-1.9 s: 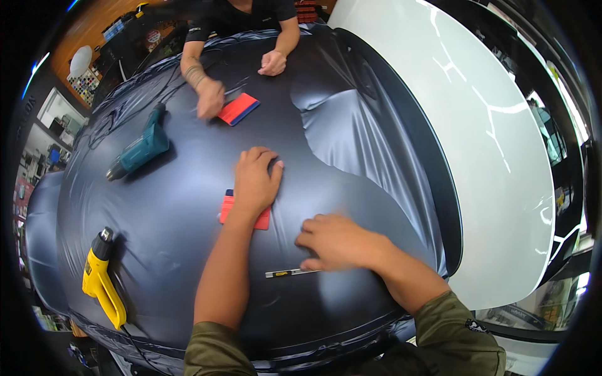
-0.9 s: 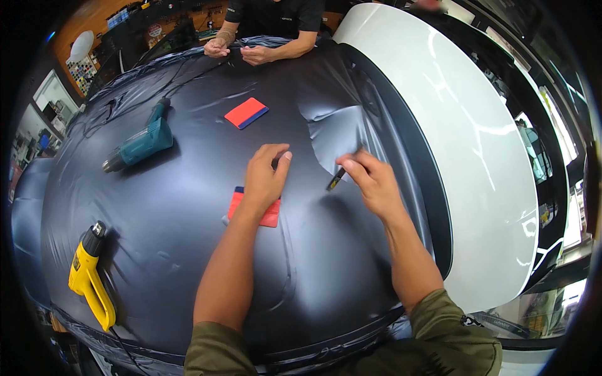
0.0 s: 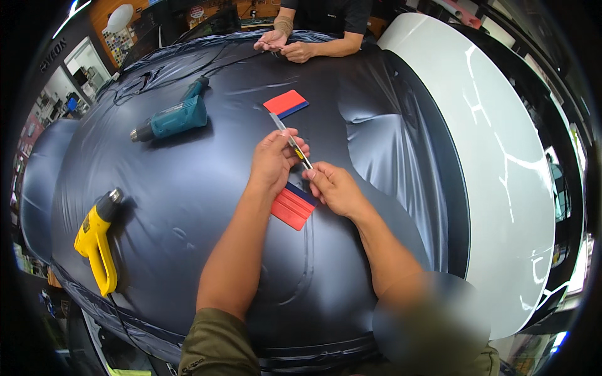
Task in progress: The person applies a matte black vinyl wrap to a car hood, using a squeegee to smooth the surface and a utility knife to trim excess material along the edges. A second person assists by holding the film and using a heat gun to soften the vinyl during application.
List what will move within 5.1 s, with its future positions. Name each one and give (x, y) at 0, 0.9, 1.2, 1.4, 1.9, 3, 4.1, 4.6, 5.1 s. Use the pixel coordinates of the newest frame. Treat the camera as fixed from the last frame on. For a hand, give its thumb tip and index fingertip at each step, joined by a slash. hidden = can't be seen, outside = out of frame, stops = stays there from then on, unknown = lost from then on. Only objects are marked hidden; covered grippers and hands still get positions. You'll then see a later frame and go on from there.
silver utility knife with yellow label: (292, 143) (324, 164) (322, 166) (320, 170) (333, 169) (359, 186) (338, 181) (332, 165) (327, 160)
left hand: (278, 128)/(287, 127) (316, 179)/(331, 158) (316, 182)/(331, 160) (315, 183)/(331, 162) (325, 184)/(343, 166) (357, 196)/(370, 179) (345, 177)/(353, 177) (326, 158)/(330, 156) (321, 153)/(324, 152)
right hand: (309, 175)/(304, 182) (350, 145)/(342, 142) (347, 146)/(339, 145) (346, 148)/(338, 147) (362, 150)/(356, 149) (383, 172)/(377, 168) outside (433, 235)/(429, 224) (352, 178)/(349, 173)

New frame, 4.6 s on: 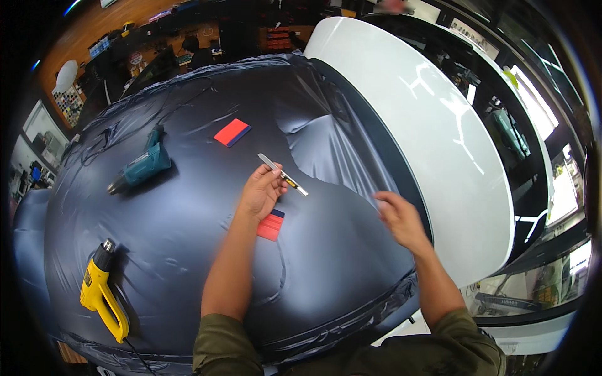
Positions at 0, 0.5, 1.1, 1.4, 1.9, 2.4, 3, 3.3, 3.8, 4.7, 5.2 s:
silver utility knife with yellow label: (282, 174) (278, 171) (303, 159) (317, 117) (311, 121) (310, 121) (318, 118) (322, 113) (333, 108) (343, 107) (347, 107)
left hand: (276, 169)/(279, 167) (271, 167)/(274, 166) (307, 165)/(305, 164) (319, 171)/(311, 152) (320, 170)/(311, 150) unknown
right hand: (383, 205)/(378, 198) (302, 180)/(299, 177) (316, 168)/(309, 161) (324, 121)/(325, 117) (321, 118)/(314, 116) (323, 117)/(316, 117) (331, 113)/(325, 112) (338, 108)/(330, 107) (349, 104)/(339, 102) (355, 103)/(351, 102) (357, 104)/(355, 103)

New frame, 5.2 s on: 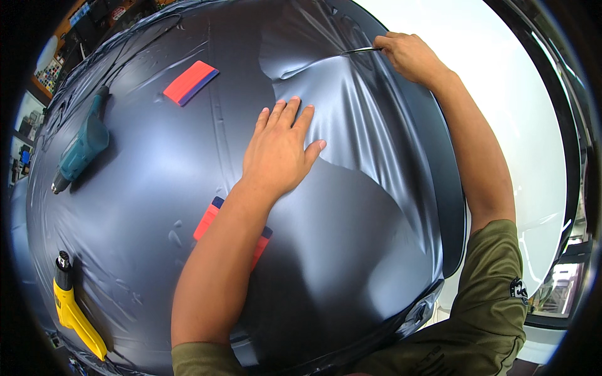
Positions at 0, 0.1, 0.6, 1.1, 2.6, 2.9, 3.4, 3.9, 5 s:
silver utility knife with yellow label: (369, 49) (374, 41) (375, 82) (378, 84) (367, 81) (376, 80) (378, 80) (379, 79) (333, 66)
left hand: (319, 142)/(306, 106) (319, 139)/(303, 103) (343, 99)/(326, 71) (341, 100)/(323, 70) (288, 68)/(281, 65) (303, 58)/(298, 48) (321, 67)/(318, 59) (324, 70)/(324, 60) (337, 98)/(312, 78)
right hand: (385, 46)/(382, 45) (385, 43)/(380, 38) (378, 103)/(379, 92) (380, 98)/(380, 93) (370, 96)/(370, 81) (377, 96)/(379, 81) (378, 96)/(379, 81) (379, 94)/(382, 78) (354, 79)/(344, 65)

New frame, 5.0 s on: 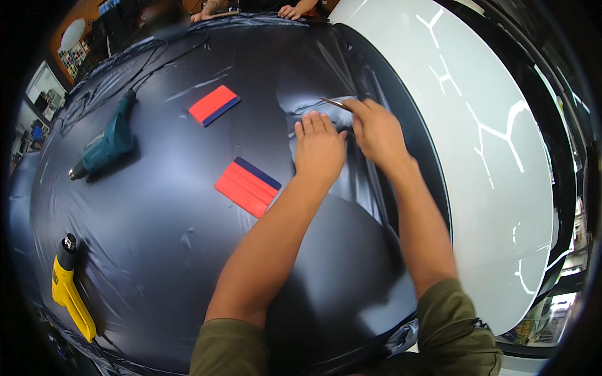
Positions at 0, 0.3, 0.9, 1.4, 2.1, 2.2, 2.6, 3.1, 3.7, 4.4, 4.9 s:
silver utility knife with yellow label: (340, 105) (319, 105) (315, 107) (321, 108) (334, 100) (336, 100) (347, 95) (355, 92) (352, 94) (360, 92) (384, 141)
left hand: (342, 134)/(321, 114) (341, 133)/(321, 114) (341, 137)/(322, 117) (343, 137)/(322, 115) (343, 138)/(321, 115) (343, 138)/(320, 116) (342, 137)/(320, 116) (342, 137)/(320, 117) (341, 137)/(321, 118) (341, 137)/(321, 120) (326, 124)/(318, 118)
right hand: (358, 118)/(350, 104) (334, 114)/(331, 107) (328, 115)/(329, 110) (336, 114)/(337, 110) (357, 101)/(347, 95) (360, 99)/(349, 93) (366, 97)/(361, 93) (372, 92)/(366, 87) (370, 96)/(362, 91) (378, 92)/(373, 86) (375, 149)/(380, 135)

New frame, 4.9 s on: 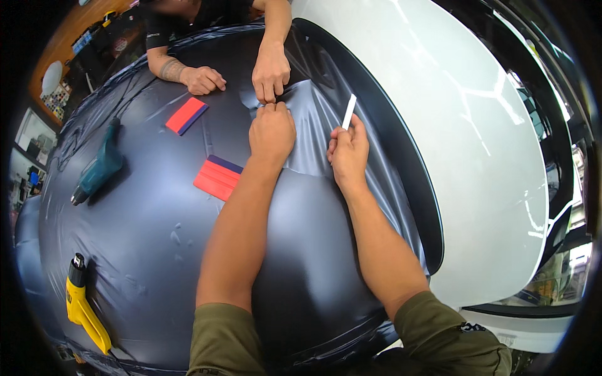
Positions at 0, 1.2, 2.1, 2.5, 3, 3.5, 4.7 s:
silver utility knife with yellow label: (348, 117) (337, 122) (335, 121) (337, 121) (338, 119) (336, 119) (327, 120)
left hand: (289, 113)/(282, 109) (283, 93)/(281, 88) (289, 87)/(288, 86) (288, 85)/(284, 84) (286, 89)/(283, 87) (289, 87)/(285, 87) (241, 140)/(241, 132)
right hand: (340, 126)/(344, 112) (329, 137)/(332, 120) (328, 138)/(333, 120) (329, 139)/(334, 120) (330, 138)/(335, 120) (329, 138)/(334, 119) (322, 141)/(325, 116)

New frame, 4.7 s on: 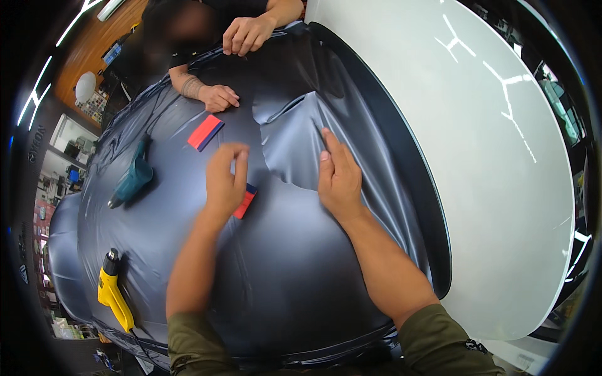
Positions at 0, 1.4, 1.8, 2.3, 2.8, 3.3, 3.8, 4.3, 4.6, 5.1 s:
silver utility knife with yellow label: (323, 136) (190, 193) (161, 244) (155, 254) (154, 270) stops
left hand: (247, 157)/(247, 150) (200, 210)/(187, 181) (162, 263)/(151, 244) (159, 265)/(152, 259) (257, 219)/(256, 203) (403, 225)/(416, 220) (414, 263)/(428, 259) (417, 265)/(416, 261) (419, 268)/(432, 258) (433, 270)/(442, 258)
right hand: (324, 155)/(324, 130) (262, 225)/(252, 203) (262, 216)/(258, 198) (355, 191)/(357, 175) (403, 204)/(419, 191) (419, 283)/(435, 266) (425, 305)/(438, 292) (438, 282)/(446, 264) (390, 166)/(402, 159) (388, 131)/(391, 129)

